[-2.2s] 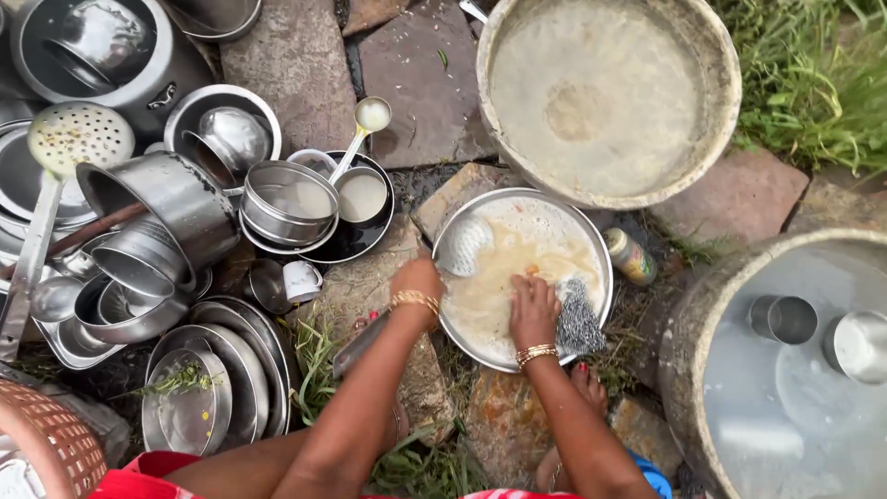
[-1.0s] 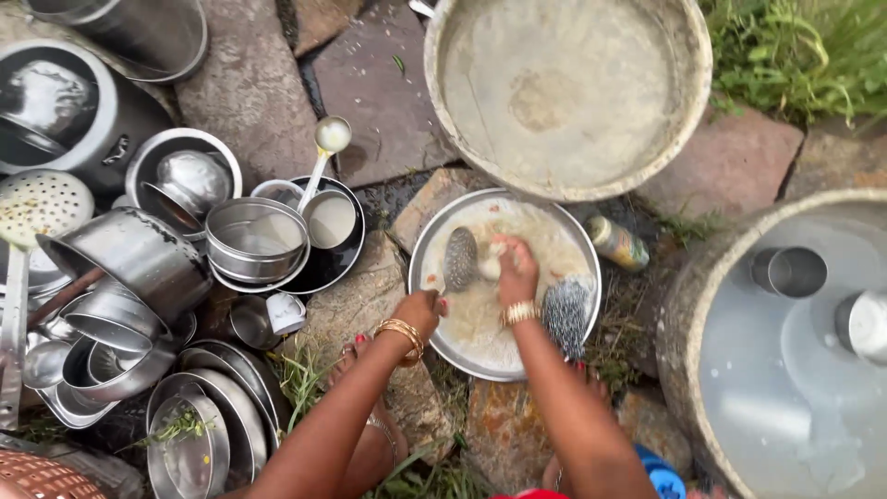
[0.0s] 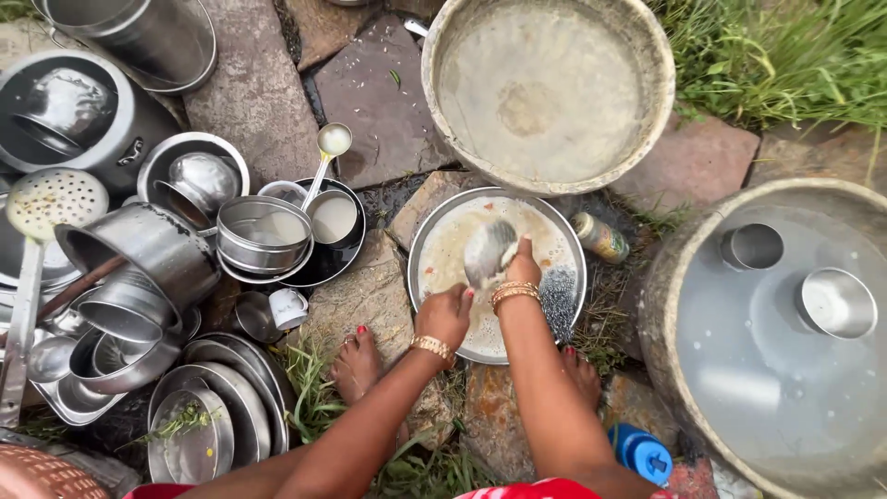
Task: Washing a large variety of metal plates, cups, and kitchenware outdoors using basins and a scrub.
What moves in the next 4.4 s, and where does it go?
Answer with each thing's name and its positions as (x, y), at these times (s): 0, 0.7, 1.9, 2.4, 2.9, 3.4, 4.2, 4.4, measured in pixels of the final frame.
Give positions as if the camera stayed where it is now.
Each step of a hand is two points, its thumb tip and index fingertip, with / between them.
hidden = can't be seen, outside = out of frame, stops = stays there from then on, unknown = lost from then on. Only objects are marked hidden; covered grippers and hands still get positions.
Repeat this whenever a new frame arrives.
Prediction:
perforated steel skimmer: (478, 270) (386, 272) (835, 399) (801, 354) stops
beige scrubbing rag: (510, 256) (447, 298) (482, 291) (482, 291) (510, 260) (471, 269) (500, 262) (490, 273)
small steel cup-shaped bowl: (331, 216) hidden (347, 212) (343, 196) (475, 258) (490, 298) (469, 274) (450, 261)
left hand: (468, 289)/(464, 289) (368, 188)/(359, 177) (364, 241)/(364, 234) (297, 202)/(316, 199) (477, 271)/(476, 258) (492, 321)/(495, 299) (440, 248)/(463, 255) (445, 243)/(444, 242)
right hand: (518, 232)/(500, 238) (433, 295)/(433, 301) (581, 362)/(582, 362) (536, 333)/(502, 308) (509, 261)/(506, 250) (480, 260)/(481, 265) (502, 261)/(494, 270) (491, 263)/(491, 263)

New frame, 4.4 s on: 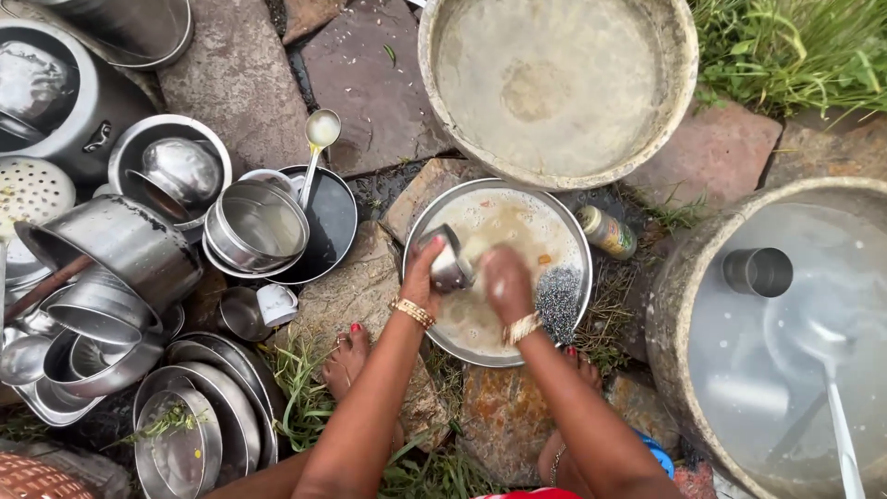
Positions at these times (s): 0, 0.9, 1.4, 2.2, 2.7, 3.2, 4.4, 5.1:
beige scrubbing rag: (488, 270) hidden hidden (489, 303) (489, 303) (489, 303) (514, 274) (499, 284)
small steel cup-shaped bowl: (446, 259) (465, 263) (460, 259) (492, 239) (728, 346) (712, 353) stops
round straight-sided steel container: (258, 225) (258, 225) (258, 225) (258, 225) (237, 232) (290, 178) (483, 263) (465, 277)
left hand: (441, 240)/(440, 236) (455, 242)/(468, 243) (437, 244)/(460, 244) (521, 245)/(479, 212) (329, 238)/(307, 225) (243, 152)/(256, 164) (444, 236)/(453, 254) (422, 255)/(430, 262)
right hand: (490, 261)/(489, 260) (456, 299)/(450, 298) (444, 300)/(441, 285) (518, 260)/(512, 245) (742, 321)/(755, 330) (597, 310)/(581, 292) (516, 222)/(507, 222) (497, 253)/(488, 254)

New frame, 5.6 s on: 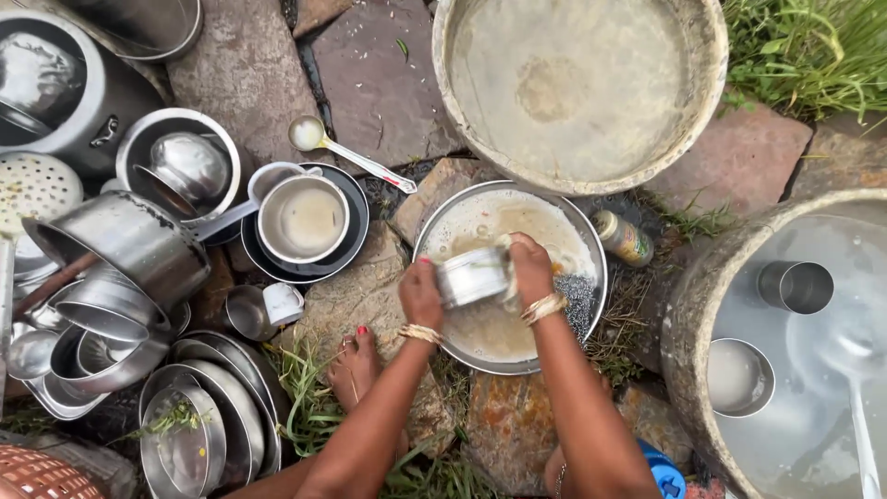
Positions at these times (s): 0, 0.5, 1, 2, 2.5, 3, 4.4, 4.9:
beige scrubbing rag: (510, 274) (524, 303) (505, 246) (466, 289) hidden hidden (525, 278) (525, 278)
round straight-sided steel container: (471, 276) (501, 261) (472, 257) (503, 252) (503, 275) (527, 254) (791, 424) (812, 433)
round-bottomed steel bowl: (302, 219) (302, 219) (302, 219) (302, 219) (302, 219) (302, 219) (282, 240) (286, 205)
left hand: (427, 258)/(435, 281) (440, 246)/(460, 255) (438, 261)/(463, 210) (491, 242)/(508, 216) (493, 225)/(503, 211) (510, 244)/(524, 226) (359, 242)/(346, 248) (289, 212)/(294, 215)
right hand: (506, 246)/(497, 244) (542, 252)/(526, 244) (503, 251)/(505, 228) (471, 293)/(468, 268) (488, 257)/(484, 240) (479, 257)/(483, 245) (789, 396)/(823, 406) (588, 368)/(601, 366)

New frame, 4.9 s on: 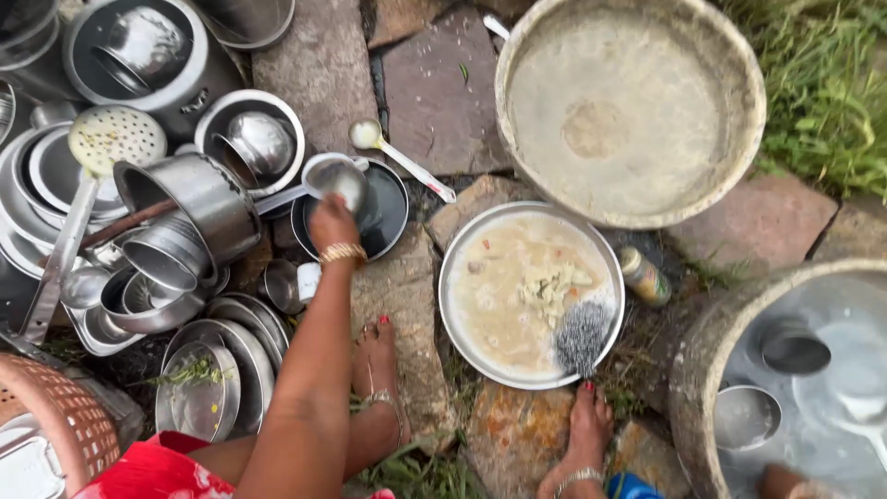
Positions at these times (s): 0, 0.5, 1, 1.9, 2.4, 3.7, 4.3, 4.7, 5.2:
beige scrubbing rag: (549, 290) (537, 268) (494, 246) (546, 260) (543, 257) (528, 281) (480, 276) (517, 254) (510, 282)
round straight-sided steel container: (795, 472) (825, 476) stops
round-bottomed steel bowl: (337, 187) (447, 208) (517, 250) (528, 272) (531, 269) (498, 266) (504, 252) (507, 264) (511, 271)
left hand: (336, 196)/(338, 200) (397, 207)/(406, 206) (482, 286)/(467, 270) (479, 303)/(482, 276) (484, 300)/(485, 273) (466, 256)/(482, 263) (465, 254)/(461, 227) (486, 241)/(505, 221) (517, 233)/(500, 241)
right hand: (587, 386)/(599, 388) (506, 271)/(520, 239) (488, 267)/(474, 250) (550, 237)/(541, 234) (550, 233)/(538, 235) (554, 244)/(535, 263) (465, 286)/(479, 251) (527, 290)/(501, 263) (528, 308)/(507, 290)

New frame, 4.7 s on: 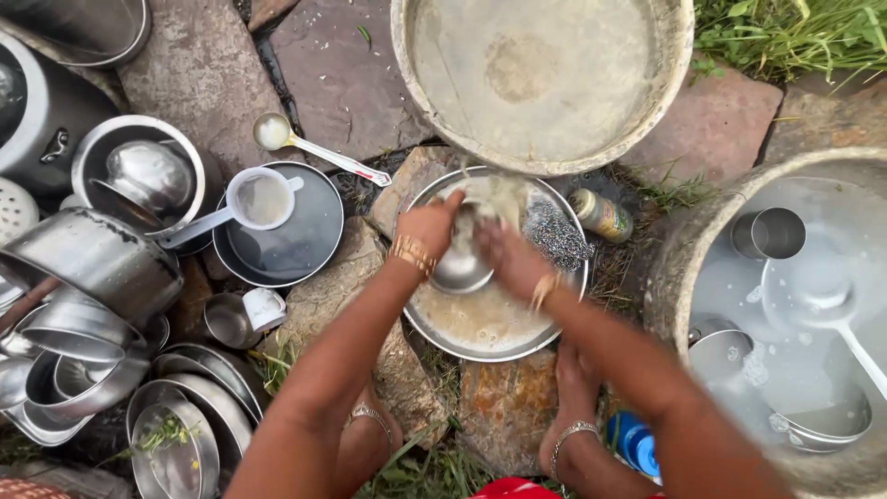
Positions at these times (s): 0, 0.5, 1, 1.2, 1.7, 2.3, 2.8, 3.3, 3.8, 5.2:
beige scrubbing rag: (485, 222) (483, 252) (477, 252) (482, 245) (480, 244) (487, 267) (492, 285) stops
round-bottomed steel bowl: (460, 254) (471, 254) (472, 249) (485, 231) (492, 241) (494, 224) (482, 252) (792, 405) hidden hidden
steel pot with flared rim: (809, 284) (809, 284) (809, 284) (809, 284) (809, 284) (809, 284) (809, 284) (809, 284) (798, 275) (773, 293)
left hand: (444, 220)/(460, 194) (478, 202)/(463, 213) (453, 209)/(461, 196) (443, 213)/(456, 196) (460, 225)/(470, 204) (464, 227)/(474, 198) (472, 207)/(468, 216) (759, 317)/(762, 307) (692, 298)/(735, 294) (724, 255)/(707, 257)
right hand: (501, 260)/(468, 237) (505, 279)/(479, 265) (522, 269)/(482, 263) (470, 275)/(455, 256) (457, 267)/(455, 243) (467, 248)/(473, 230) (507, 282)/(499, 261) (813, 404)/(813, 403) (702, 377)/(710, 357) (773, 331)/(770, 315)

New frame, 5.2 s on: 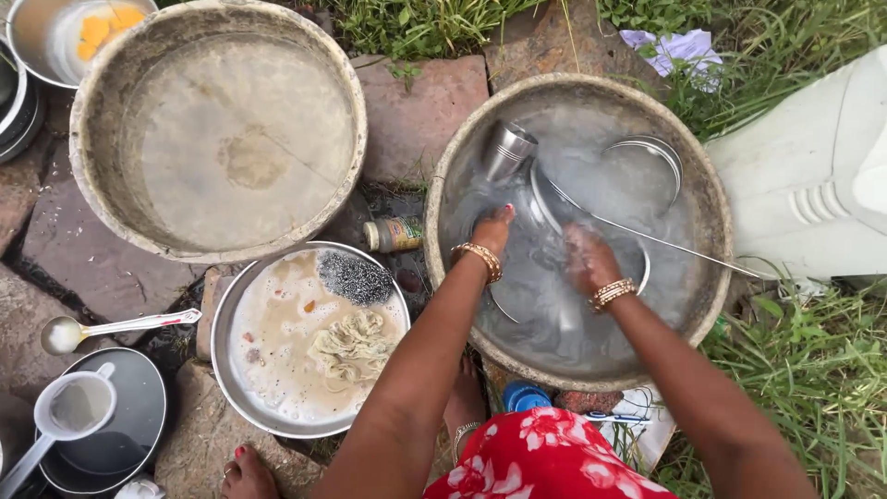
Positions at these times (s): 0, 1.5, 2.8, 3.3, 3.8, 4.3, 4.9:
steel pot with flared rim: (565, 211) (456, 234) (456, 258) (453, 260) (456, 259) (469, 253) (541, 248)
left hand: (511, 205)/(510, 211) (340, 235)/(374, 201) (400, 299)/(400, 229) (400, 303)/(397, 233) (400, 305)/(398, 235) (413, 293)/(415, 228) (526, 209)/(487, 223)
right hand: (574, 243)/(567, 231) (481, 299)/(464, 290) (452, 270)/(433, 243) (454, 275)/(434, 242) (455, 281)/(429, 248) (459, 327)/(441, 292) (511, 277)/(517, 257)

